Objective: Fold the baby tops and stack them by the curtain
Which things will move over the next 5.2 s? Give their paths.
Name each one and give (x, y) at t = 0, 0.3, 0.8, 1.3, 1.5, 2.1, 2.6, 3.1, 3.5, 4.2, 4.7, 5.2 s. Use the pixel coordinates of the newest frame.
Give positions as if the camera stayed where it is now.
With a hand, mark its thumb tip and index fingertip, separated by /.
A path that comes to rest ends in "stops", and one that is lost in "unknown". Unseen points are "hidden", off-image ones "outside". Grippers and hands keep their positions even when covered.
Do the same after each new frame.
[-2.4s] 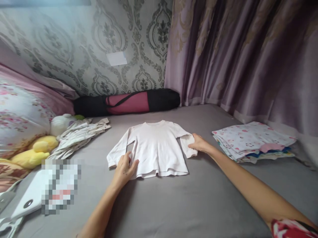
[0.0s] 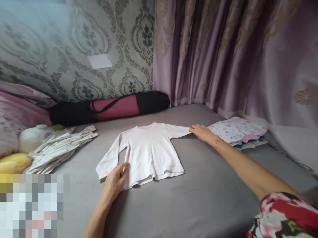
left hand: (129, 169)/(130, 165) (128, 169)/(130, 165) (127, 169)/(129, 165) (125, 170)/(127, 166) (124, 171)/(125, 164) (128, 170)/(125, 170) (113, 173)/(114, 171) (82, 152)/(83, 152) (80, 158)/(80, 160) (116, 141)/(117, 136) (116, 145)/(113, 141) (96, 157)/(90, 154)
right hand: (197, 132)/(191, 134) (200, 137)/(196, 139) (162, 130)/(165, 126) (182, 132)/(182, 128) (190, 133)/(190, 129) (176, 166)/(175, 160) (175, 164)/(175, 159) (175, 162)/(175, 159) stops

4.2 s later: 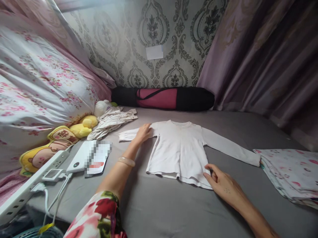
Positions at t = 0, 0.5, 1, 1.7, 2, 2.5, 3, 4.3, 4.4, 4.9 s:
left hand: (151, 128)/(152, 124) (150, 132)/(147, 128) (133, 136)/(130, 132) (156, 162)/(148, 165) (152, 163)/(145, 163) (151, 168)/(140, 171) (151, 170)/(139, 172) (151, 170)/(139, 172) (151, 170)/(139, 172) (150, 140)/(151, 140)
right hand: (206, 173)/(205, 170) (206, 173)/(206, 170) (207, 173)/(207, 169) (210, 180)/(213, 184) (215, 182)/(210, 178) (216, 185)/(211, 182) (187, 148)/(185, 143) (171, 156)/(167, 150) (169, 143)/(169, 136) (161, 146)/(165, 138)

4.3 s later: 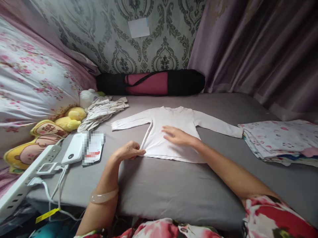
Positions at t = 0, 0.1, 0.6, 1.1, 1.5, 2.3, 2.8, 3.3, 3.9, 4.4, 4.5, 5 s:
left hand: (147, 152)/(137, 155) (147, 152)/(137, 155) (145, 126)/(145, 126) (144, 118)/(144, 121) (141, 118)/(144, 118) (141, 124)/(143, 118) (178, 140)/(180, 139) (200, 141)/(195, 131) (208, 159)/(204, 144) (207, 170)/(207, 156) (194, 149)/(194, 142) (166, 134)/(162, 126)
right hand: (165, 137)/(161, 133) (163, 126)/(162, 120) (155, 130)/(159, 123) (156, 131)/(155, 122) (147, 139)/(148, 128) (150, 195)/(136, 187) (202, 122)/(199, 120) (204, 123)/(199, 122) (204, 123)/(200, 122) (205, 122)/(200, 121) (201, 120)/(196, 117) (179, 127)/(181, 120)

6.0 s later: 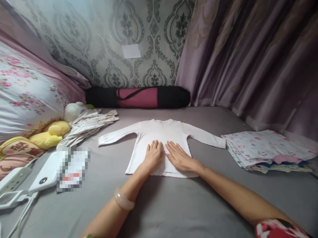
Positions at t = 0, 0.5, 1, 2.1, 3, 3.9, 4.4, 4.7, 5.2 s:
left hand: (162, 151)/(160, 144) (166, 156)/(160, 145) (167, 155)/(160, 145) (164, 152)/(153, 143) (165, 155)/(159, 144) (181, 131)/(182, 129) (187, 135)/(185, 126) (191, 138)/(187, 126) (182, 128)/(178, 121)
right hand: (167, 155)/(165, 145) (163, 128)/(167, 123) (165, 123)/(170, 119) (147, 125)/(149, 120) (213, 132)/(209, 131) (211, 129)/(209, 128) (212, 117)/(210, 117) (206, 111)/(203, 112) (195, 113)/(196, 111)

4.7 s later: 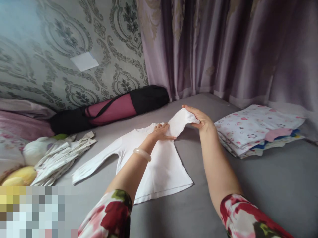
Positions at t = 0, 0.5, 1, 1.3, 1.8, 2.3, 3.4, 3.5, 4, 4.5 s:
left hand: (177, 139)/(171, 125) (164, 132)/(160, 124) (137, 128)/(143, 131) (142, 132)/(140, 129) (136, 136)/(134, 133) (136, 139)/(134, 135) (147, 138)/(148, 133) (148, 139)/(147, 133) (138, 138)/(135, 134) (131, 143)/(133, 135)
right hand: (183, 106)/(181, 108) (172, 112)/(172, 110) (158, 116)/(157, 119) (177, 111)/(173, 114) (168, 123)/(166, 122) (159, 133)/(165, 125) (149, 141)/(149, 133) (150, 139)/(152, 131) (160, 133)/(164, 125) (161, 133)/(165, 124)

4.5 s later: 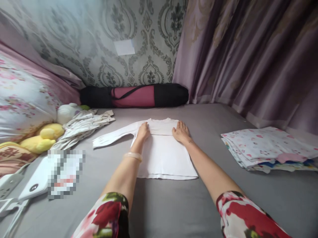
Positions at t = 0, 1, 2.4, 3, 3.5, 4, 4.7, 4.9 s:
white long-sleeved baby top: (162, 147) (157, 148) (157, 148) (159, 148) (158, 147) (155, 148) (159, 149) (160, 150)
left hand: (146, 130)/(148, 123) (148, 141)/(149, 138) (132, 134)/(135, 132) (103, 141)/(94, 144) (99, 131)/(96, 133) (116, 116)/(115, 119) (152, 131)/(143, 120) (143, 135)/(137, 122)
right hand: (174, 128)/(179, 122) (155, 131)/(157, 125) (141, 126)/(145, 120) (142, 127)/(145, 122) (136, 132)/(136, 131) (133, 133)/(134, 127) (160, 115)/(153, 122) (164, 114)/(158, 119)

